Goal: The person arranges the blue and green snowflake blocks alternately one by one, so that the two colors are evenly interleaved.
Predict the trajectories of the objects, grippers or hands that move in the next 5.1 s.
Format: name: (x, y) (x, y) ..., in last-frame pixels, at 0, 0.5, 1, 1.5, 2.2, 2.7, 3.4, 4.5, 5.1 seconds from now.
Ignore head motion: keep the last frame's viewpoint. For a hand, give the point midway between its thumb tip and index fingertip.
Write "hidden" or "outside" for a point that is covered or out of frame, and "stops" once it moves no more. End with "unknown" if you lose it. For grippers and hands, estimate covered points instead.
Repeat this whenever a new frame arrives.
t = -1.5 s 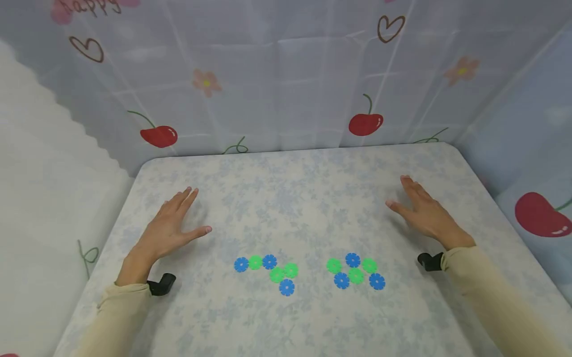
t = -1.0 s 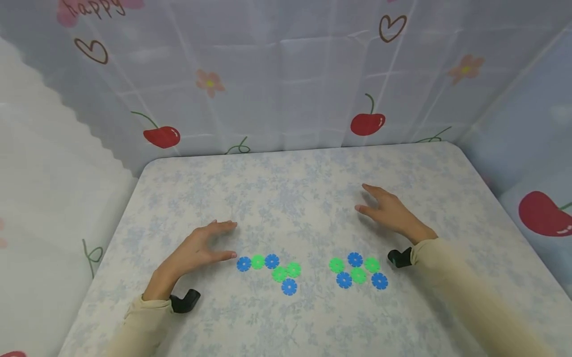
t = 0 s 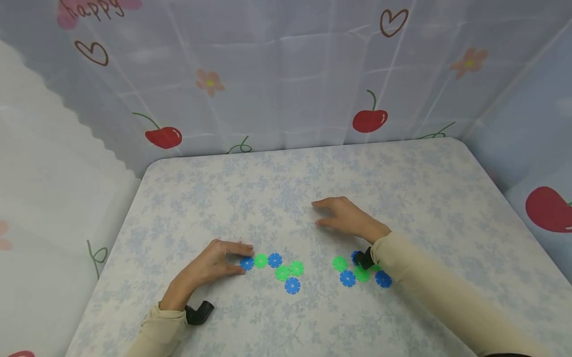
blue snowflake block: (247, 263) (246, 262) (244, 247) (256, 219) (265, 215) stops
green snowflake block: (261, 261) (261, 261) (261, 261) (261, 261) (258, 266) (257, 269) (256, 271) (269, 239) (276, 221)
left hand: (252, 265) (252, 263) (249, 248) (261, 219) (270, 216) stops
right hand: (317, 214) (295, 229) (276, 253) (265, 265) (263, 267) (260, 265) (259, 270) (274, 245) (282, 225)

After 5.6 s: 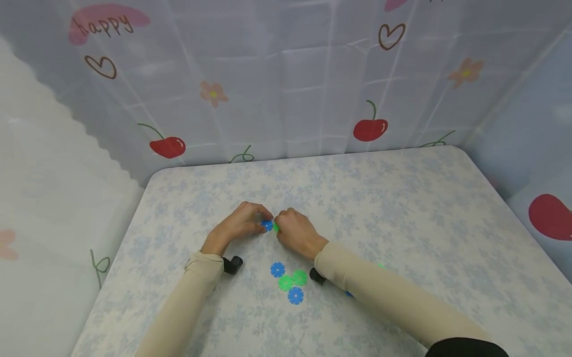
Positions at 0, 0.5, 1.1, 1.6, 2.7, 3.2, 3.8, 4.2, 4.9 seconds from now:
blue snowflake block: (278, 270) (278, 270) (278, 270) (278, 270) (272, 271) (274, 265) (275, 257) (286, 237) (289, 228)
right hand: (283, 230) (279, 226) (279, 226) (279, 227) (278, 274) (273, 271) (279, 257) (290, 239) (293, 230)

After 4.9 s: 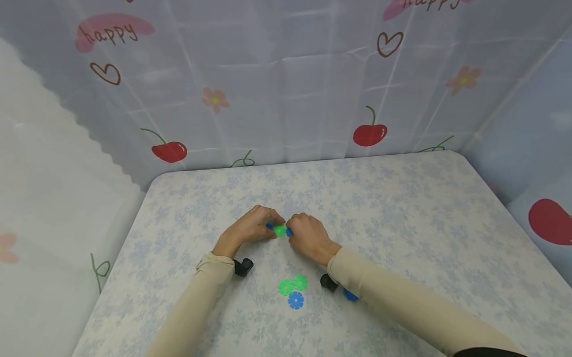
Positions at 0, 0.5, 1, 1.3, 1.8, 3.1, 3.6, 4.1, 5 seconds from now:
green snowflake block: (286, 288) (286, 288) (286, 288) (286, 288) (286, 288) (280, 293) (279, 294) (277, 296) (287, 265)
left hand: (283, 230) (282, 231) (282, 230) (283, 230) (283, 230) (295, 231) stops
right hand: (293, 234) (291, 234) (293, 235) (295, 236) (296, 236) (284, 292) (281, 293) (281, 295) (289, 266)

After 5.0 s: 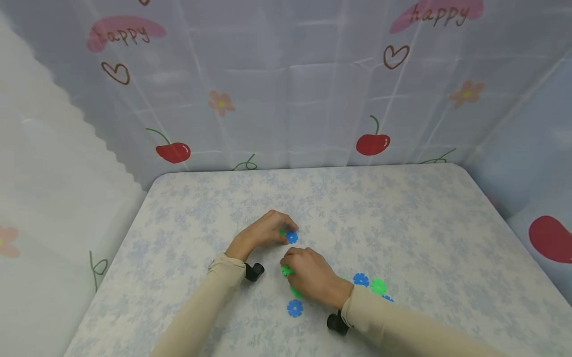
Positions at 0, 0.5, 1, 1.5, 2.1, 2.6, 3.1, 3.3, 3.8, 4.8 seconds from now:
green snowflake block: (287, 270) (298, 250) (302, 240) stops
right hand: (289, 271) (297, 252) (303, 240) (303, 239) (303, 239) (303, 239) (303, 239) (303, 239) (304, 246) (293, 297)

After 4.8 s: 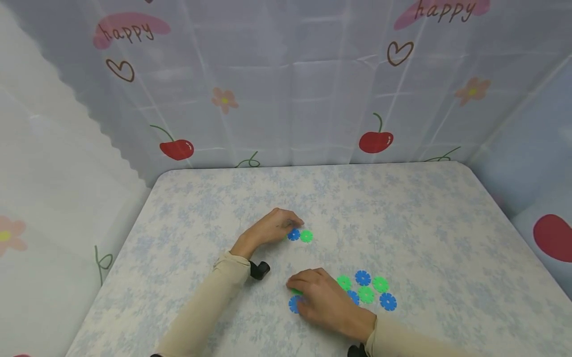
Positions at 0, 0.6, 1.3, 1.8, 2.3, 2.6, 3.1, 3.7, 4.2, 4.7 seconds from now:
blue snowflake block: (295, 304) (294, 307) (291, 308) (303, 272) (315, 246) (320, 239) stops
left hand: (301, 226) (310, 235) stops
right hand: (295, 294) (294, 307) (293, 307) (303, 272) (316, 247) (321, 241) (319, 239) (318, 240) (315, 257) (303, 286)

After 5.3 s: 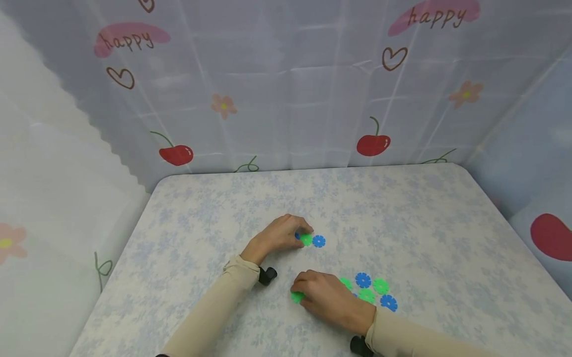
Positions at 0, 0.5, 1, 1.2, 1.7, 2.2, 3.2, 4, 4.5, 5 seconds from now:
green snowflake block: (297, 297) (298, 297) (298, 299) (298, 300) (299, 297) (317, 266) (331, 242) stops
left hand: (311, 239) (312, 239) (324, 240) stops
right hand: (299, 298) (300, 298) (300, 300) (300, 300) (302, 296) (317, 267) (332, 245) stops

